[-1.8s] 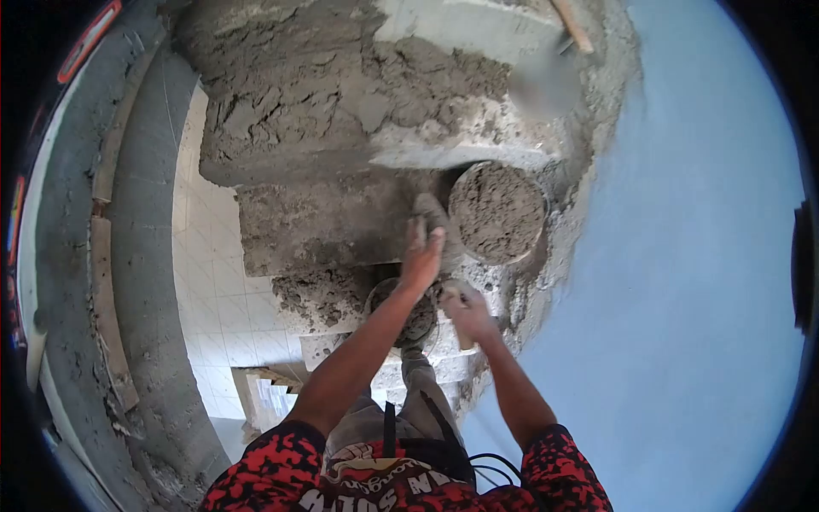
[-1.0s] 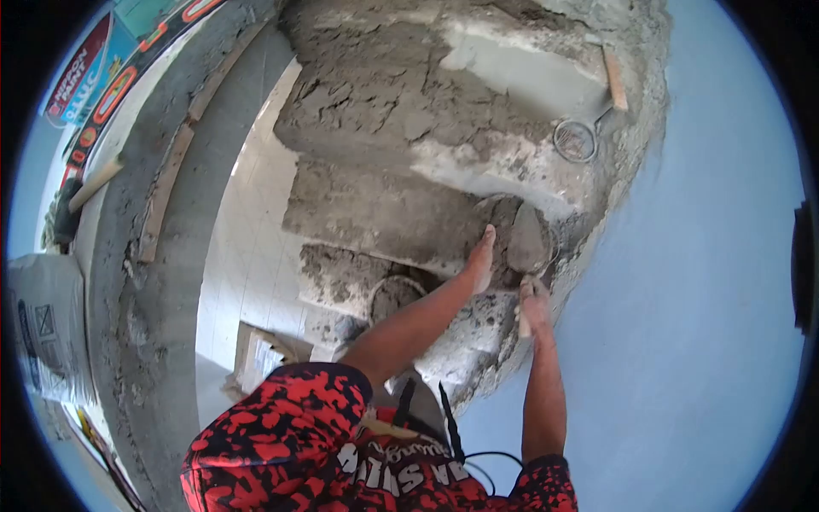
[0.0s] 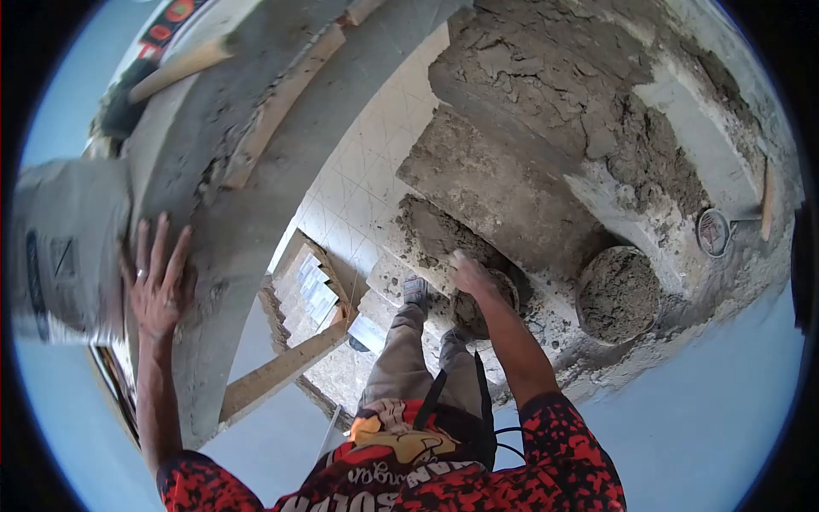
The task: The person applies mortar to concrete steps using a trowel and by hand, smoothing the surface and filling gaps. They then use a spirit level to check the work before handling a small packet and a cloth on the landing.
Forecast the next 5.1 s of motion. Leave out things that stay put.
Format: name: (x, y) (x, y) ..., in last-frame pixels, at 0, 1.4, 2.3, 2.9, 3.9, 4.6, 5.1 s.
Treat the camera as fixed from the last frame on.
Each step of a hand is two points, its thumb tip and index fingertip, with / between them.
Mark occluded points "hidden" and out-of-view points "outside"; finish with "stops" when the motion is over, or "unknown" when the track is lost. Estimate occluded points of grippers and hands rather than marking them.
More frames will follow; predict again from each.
pointed trowel with wooden handle: (442, 246) (529, 327) (525, 371) (510, 424) (517, 376) (545, 312) (515, 290)
mortar bucket with pale crusted rim: (484, 305) (484, 305) (484, 305) (487, 301) (498, 189) (484, 175) (484, 175)
left hand: (180, 261)/(180, 227) (190, 256)/(183, 222) (425, 334)/(429, 315) (499, 338)/(484, 332) (518, 161)/(509, 170) (465, 240)/(468, 229) (499, 269)/(485, 257)
right hand: (452, 264)/(458, 261) (525, 351)/(533, 351) (508, 394)/(511, 396) (491, 440)/(495, 444) (501, 395)/(507, 394) (546, 325)/(549, 330) (523, 297)/(525, 294)

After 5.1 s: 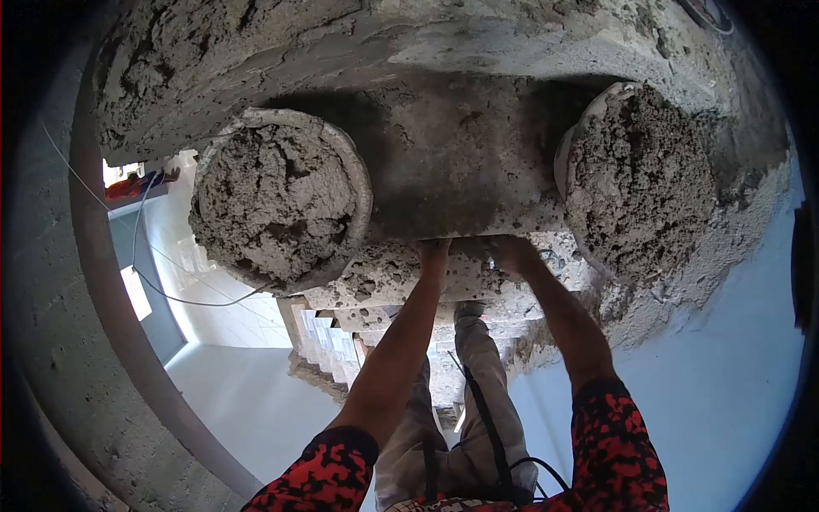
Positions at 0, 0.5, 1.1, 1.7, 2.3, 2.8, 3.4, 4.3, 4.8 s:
pointed trowel with wooden handle: (481, 248) (492, 291) (477, 445) (527, 509) (560, 461) (599, 414) (588, 443) (600, 441) (582, 428)
left hand: (444, 234)/(418, 229) (468, 266)/(421, 259) (447, 453)/(360, 395) (513, 498)/(396, 408) (550, 433)/(491, 381) (593, 439)/(532, 390) (582, 438)/(526, 394) (599, 435)/(533, 385) (573, 421)/(503, 381)
right hand: (497, 252)/(498, 242) (495, 315)/(506, 310) (471, 472)/(496, 456) outside/(532, 496) (555, 483)/(567, 470) (591, 438)/(605, 431) (587, 465)/(600, 449) (593, 469)/(608, 443) (582, 452)/(595, 437)

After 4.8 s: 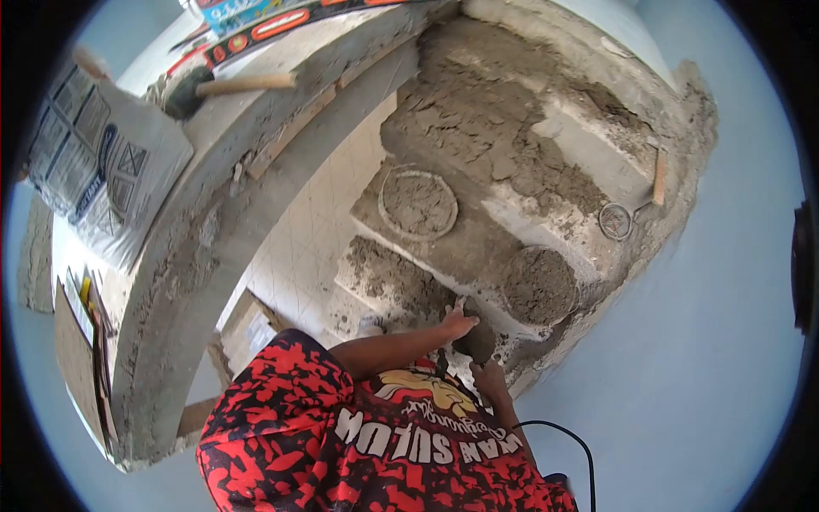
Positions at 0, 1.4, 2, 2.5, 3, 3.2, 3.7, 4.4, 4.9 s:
pointed trowel with wooden handle: (477, 346) (483, 282) (488, 274) (489, 257) (489, 263) (485, 253) (566, 143) (562, 169) (565, 196)
left hand: (478, 320)/(457, 298) (445, 257)/(437, 242) (194, 172)/(193, 147) (215, 175)/(219, 144) (215, 174)/(218, 142) (219, 188)/(220, 149) (213, 188)/(216, 150) (214, 176)/(215, 143) (222, 170)/(219, 139)
right hand: (473, 365)/(480, 370) (484, 302)/(488, 314) (471, 297)/(482, 295) (469, 273)/(476, 275) (474, 280)/(477, 284) (473, 280)/(476, 274) (536, 178)/(555, 170) (550, 195)/(559, 197) (556, 212)/(560, 218)

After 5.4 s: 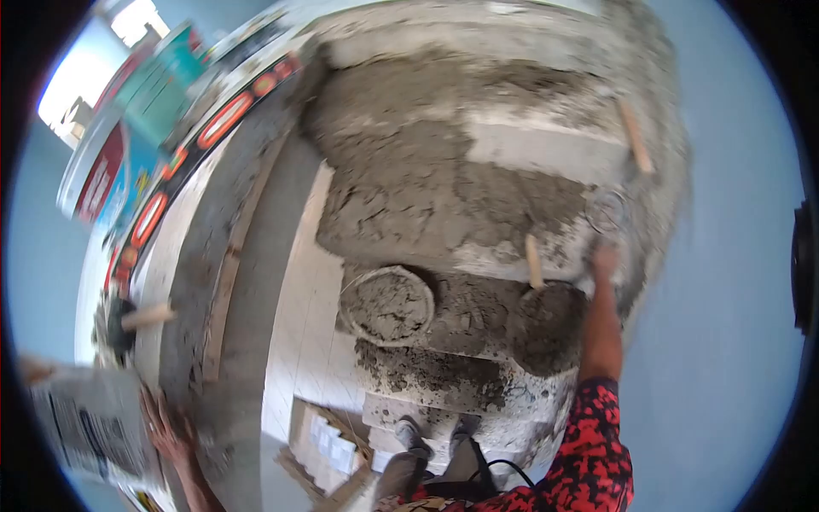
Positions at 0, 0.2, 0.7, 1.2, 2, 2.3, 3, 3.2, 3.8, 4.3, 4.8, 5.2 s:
small round container of nails: (607, 211) (606, 211) (565, 235) (215, 430) outside (123, 483) hidden hidden hidden hidden hidden hidden
left hand: (175, 411)/(156, 392) (174, 410)/(155, 390) (184, 417)/(157, 393) (186, 483)/(161, 446) outside (119, 499)/(123, 498) (105, 466)/(110, 469) (92, 461)/(94, 462) unknown
right hand: (593, 244)/(601, 237) (613, 223)/(611, 229) (588, 250)/(590, 253) (223, 427)/(231, 406) (164, 497)/(175, 490) (288, 465)/(295, 451) (357, 443)/(363, 428) (357, 439)/(363, 426) (342, 442)/(350, 424) (308, 477)/(297, 439) (528, 424)/(517, 410) (555, 433)/(532, 423)

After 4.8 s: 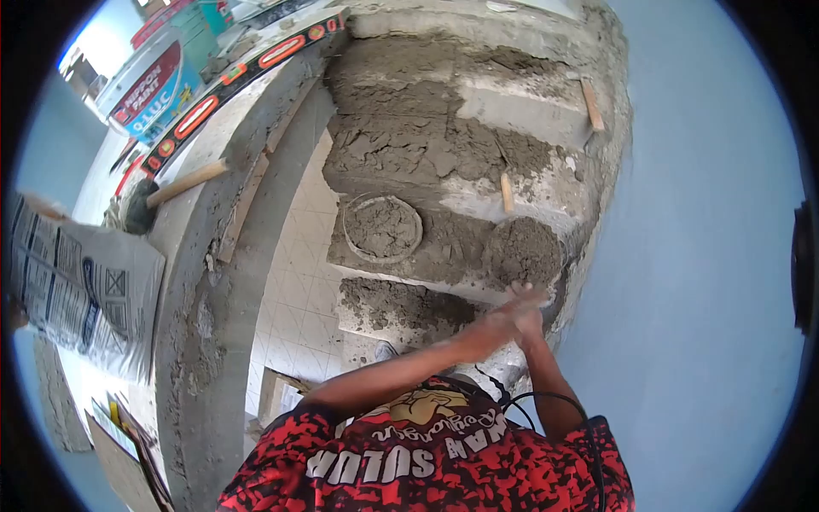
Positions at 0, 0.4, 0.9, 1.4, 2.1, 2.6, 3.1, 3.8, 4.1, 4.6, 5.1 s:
pointed trowel with wooden handle: (504, 170) (504, 170) (504, 170) (513, 160) (487, 187) (484, 156) (478, 150) (516, 166) (543, 226) (526, 224) (533, 183)
left hand: (516, 314)/(532, 294) (457, 291)/(457, 260) (184, 202)/(167, 179) (199, 201)/(184, 172) unknown
right hand: (511, 298)/(500, 289) (536, 293)/(516, 288) (504, 206)/(509, 208) (514, 189)/(517, 183) (495, 208)/(491, 210) (486, 170)/(483, 174) (479, 161)/(477, 164) (519, 184)/(516, 190) (549, 248)/(546, 246) (529, 250)/(527, 244) (538, 203)/(535, 206)

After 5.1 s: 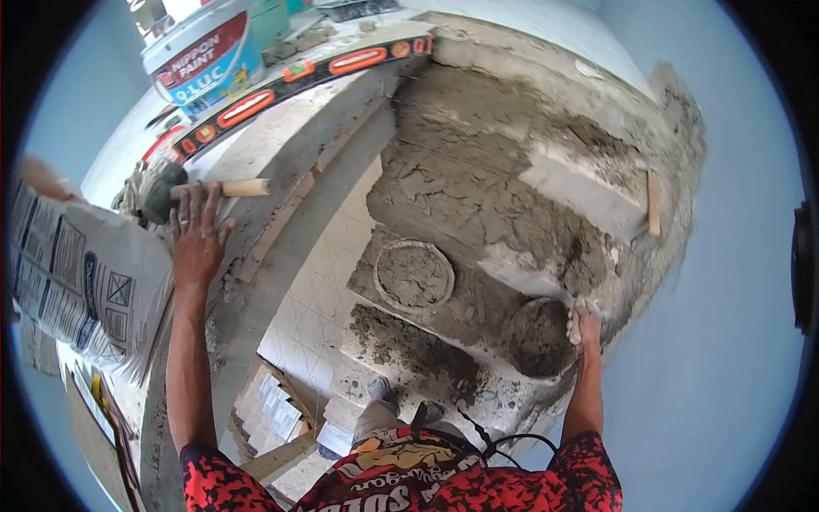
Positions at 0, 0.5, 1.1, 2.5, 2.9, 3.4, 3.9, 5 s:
pointed trowel with wooden handle: (581, 284) (586, 277) (614, 260) (591, 277) (611, 182) (579, 126) (592, 137) (636, 259)
left hand: (230, 222)/(215, 184) (229, 222)/(216, 183) (230, 224)/(218, 186) (227, 218)/(215, 183) (227, 217)/(209, 181) (250, 195)/(224, 160) (238, 211)/(212, 181) (236, 208)/(213, 177)
right hand: (578, 304)/(575, 305) (580, 298)/(577, 299) (599, 277)/(603, 279) (581, 302)/(582, 299) (602, 185)/(598, 187) (559, 114)/(559, 121) (586, 145)/(584, 145) (635, 268)/(631, 275)

